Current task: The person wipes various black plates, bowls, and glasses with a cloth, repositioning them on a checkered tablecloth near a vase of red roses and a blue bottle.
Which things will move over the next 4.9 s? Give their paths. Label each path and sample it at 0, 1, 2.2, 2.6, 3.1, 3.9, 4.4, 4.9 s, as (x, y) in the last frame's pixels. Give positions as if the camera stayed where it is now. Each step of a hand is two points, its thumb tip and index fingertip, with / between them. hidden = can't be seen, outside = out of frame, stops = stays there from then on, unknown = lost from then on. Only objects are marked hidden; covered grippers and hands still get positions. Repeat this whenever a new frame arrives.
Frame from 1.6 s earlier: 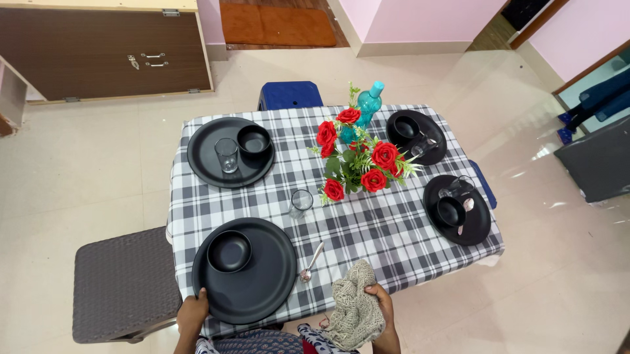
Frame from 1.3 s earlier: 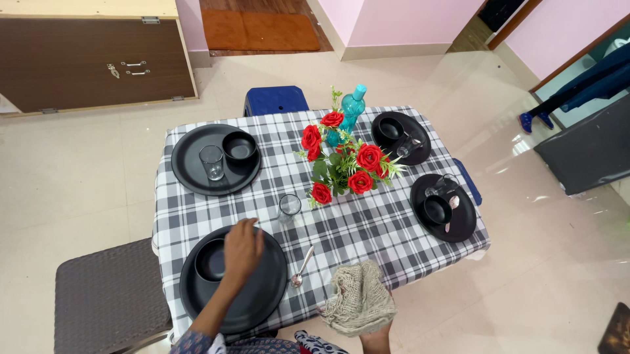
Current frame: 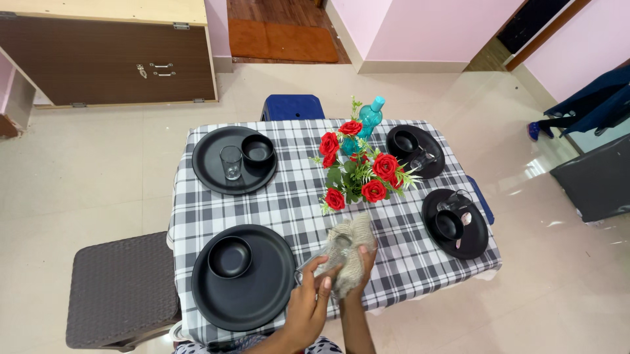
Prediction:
beige knitted cloth: (351, 251) (320, 273) (343, 305) (366, 308) (356, 316) (349, 285) (317, 312) (320, 282)
clear drinking glass: (327, 258) (297, 273) (272, 249) stops
steel spoon: (311, 266) (311, 266) (311, 266) (311, 266) (311, 255) (313, 298) (312, 312) (311, 326)
left hand: (329, 278)/(323, 255) (311, 297)/(291, 242) (286, 260)/(270, 233) (288, 284)/(263, 271) (307, 285)/(311, 274) (285, 302)/(304, 296) (310, 300)/(317, 296) (312, 300)/(305, 279)
right hand: (360, 244)/(357, 227) (320, 268)/(330, 242) (373, 289)/(358, 277) (400, 301)/(383, 285) (394, 308)/(378, 294) (366, 270)/(364, 263) (321, 288)/(312, 278) (319, 272)/(319, 263)

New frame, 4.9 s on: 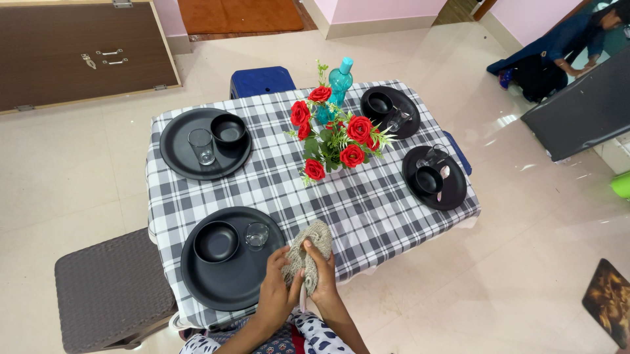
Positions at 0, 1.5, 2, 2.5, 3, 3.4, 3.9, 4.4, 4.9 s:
beige knitted cloth: (309, 254) (355, 263) (348, 271) (341, 298) (339, 346) (331, 350) (380, 333) (460, 317) (454, 262)
large black plate: (233, 259) (233, 259) (233, 259) (238, 250) (241, 247) (239, 243) stops
steel spoon: (303, 293) (261, 278) (244, 265) (253, 255) stops
left hand: (302, 271)/(293, 252) (256, 286)/(248, 304) (229, 283)/(216, 283) (218, 280)/(193, 284) (224, 281)/(220, 285) (243, 322)/(248, 324) (310, 313)/(306, 315) (389, 299)/(385, 301) (394, 241)/(391, 244)
right hand: (306, 244)/(306, 236) (358, 256)/(369, 243) (354, 262)/(364, 248) (351, 288)/(358, 272) (350, 333)/(359, 316) (349, 336)/(354, 318) (411, 324)/(400, 301) (488, 312)/(476, 292) (482, 255)/(472, 250)

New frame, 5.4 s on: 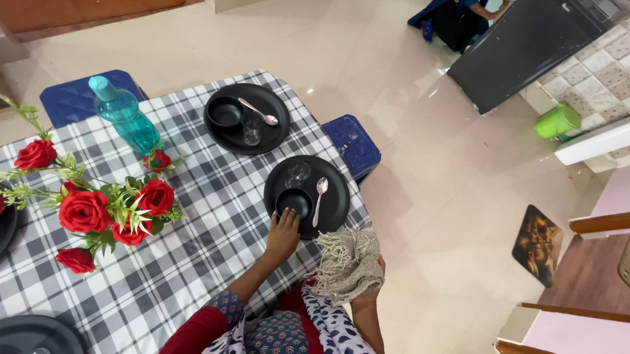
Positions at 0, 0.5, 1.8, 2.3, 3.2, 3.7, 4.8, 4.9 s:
beige knitted cloth: (349, 265) (359, 229) (367, 217) (365, 219) (362, 219) (329, 220) (315, 187) (329, 154)
large black plate: (307, 197) (307, 197) (307, 197) (307, 197) (310, 204) (328, 214) (321, 158) (346, 176)
small black bowl: (293, 206) (245, 225) (243, 235) stops
steel spoon: (319, 200) (319, 200) (321, 197) (308, 195) (263, 195) stops
left hand: (297, 230)/(297, 214) (265, 232)/(261, 219) (318, 218)/(304, 211) (292, 215)/(290, 213) (280, 215)/(259, 216) (292, 226)/(291, 219) (313, 196)/(288, 177) (331, 205)/(307, 183)
right hand: (382, 254)/(364, 238) (385, 214)/(368, 206) (390, 201)/(374, 196) (386, 200)/(370, 197) (383, 199)/(367, 195) (337, 207)/(328, 192) (321, 209)/(309, 186) (332, 172)/(328, 143)

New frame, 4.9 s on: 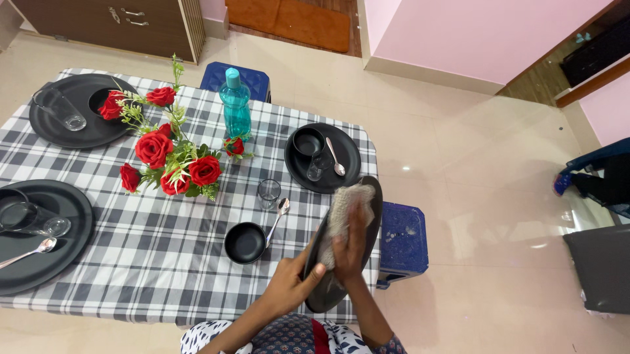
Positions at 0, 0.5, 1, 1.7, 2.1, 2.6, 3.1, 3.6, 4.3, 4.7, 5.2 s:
beige knitted cloth: (348, 216) (358, 271) (340, 266) (311, 258) (335, 248) (347, 237) (295, 266) (375, 329) (358, 278) (368, 222) (351, 227)
large black plate: (343, 244) (323, 243) (321, 269) (317, 240) (320, 240) (337, 241) (362, 255) (347, 271) (319, 277) (344, 286) (317, 267)
left hand: (318, 263)/(314, 230) (341, 282)/(352, 253) (268, 217)/(247, 204) (276, 230)/(277, 249) (289, 257)/(291, 265) (317, 271)/(315, 270) (374, 315)/(358, 302) (359, 327)/(361, 299) (296, 284)/(293, 284) (333, 296)/(317, 252) (307, 278)/(298, 245)
right hand: (340, 234)/(352, 206) (375, 248)/(352, 245) (387, 280)/(373, 262) (312, 275)/(316, 248) (344, 253)/(355, 232) (352, 240)/(353, 225) (356, 249)/(335, 240) (397, 287)/(379, 273) (379, 274)/(364, 255) (362, 229)/(371, 209) (342, 223)/(358, 210)

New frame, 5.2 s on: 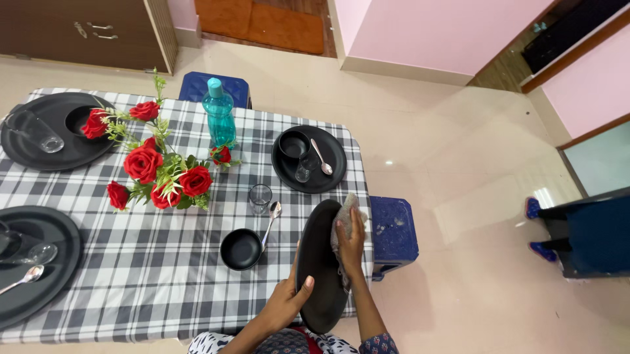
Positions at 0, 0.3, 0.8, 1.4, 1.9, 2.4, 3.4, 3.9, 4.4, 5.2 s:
beige knitted cloth: (346, 226) (353, 326) (360, 310) (275, 264) (270, 246) (298, 279) (288, 300) (305, 259) (292, 245) (296, 251)
large black plate: (322, 265) (312, 266) (316, 255) (310, 254) stops
small black bowl: (241, 249) (241, 249) (241, 249) (269, 256) (250, 244) (274, 250) (284, 255) (309, 236) (306, 232) (299, 223)
clear drinking glass: (260, 198) (260, 198) (260, 198) (260, 198) (260, 198) (260, 198) (260, 198) (260, 198) (256, 205) (272, 243)
left hand: (311, 279)/(298, 248) (286, 262)/(282, 258) (290, 261)/(271, 263) (267, 237)/(277, 255) (229, 226)/(263, 230) (270, 254)/(270, 226) (284, 262)/(286, 239) (278, 222)/(265, 201) (260, 198)/(269, 205) (287, 251)/(275, 268)
right hand: (337, 223)/(351, 209) (357, 293)/(350, 295) (371, 293)/(372, 289) (278, 265)/(286, 241) (266, 262)/(282, 233) (315, 240)/(295, 232) (284, 291)/(276, 272) (297, 257)/(302, 236) (302, 224)/(299, 221) (310, 213)/(295, 217)

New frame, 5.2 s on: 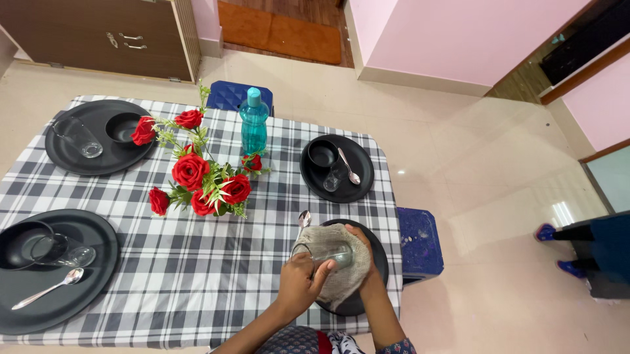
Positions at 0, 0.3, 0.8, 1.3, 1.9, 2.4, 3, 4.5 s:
beige knitted cloth: (337, 264) (329, 283) (374, 303) (379, 304) (371, 299) (353, 275) (346, 262) (389, 322)
clear drinking glass: (323, 257) (317, 253) (333, 268) (337, 265) stops
steel spoon: (302, 224) (302, 224) (302, 224) (326, 216) (312, 221) (314, 220) (383, 236) (389, 285)
left hand: (333, 265)/(319, 281) (330, 265)/(328, 250) (342, 283)/(334, 281) (311, 237)/(306, 230) (287, 246)/(286, 242) (294, 242)/(292, 235) (322, 263)/(320, 266) (363, 291)/(356, 272)
right hand: (349, 225)/(336, 229) (343, 262)/(324, 259) (401, 286)/(383, 280) (408, 289)/(391, 282) (399, 284)/(382, 278) (380, 269)/(369, 260) (377, 248)/(355, 241) (400, 306)/(389, 301)

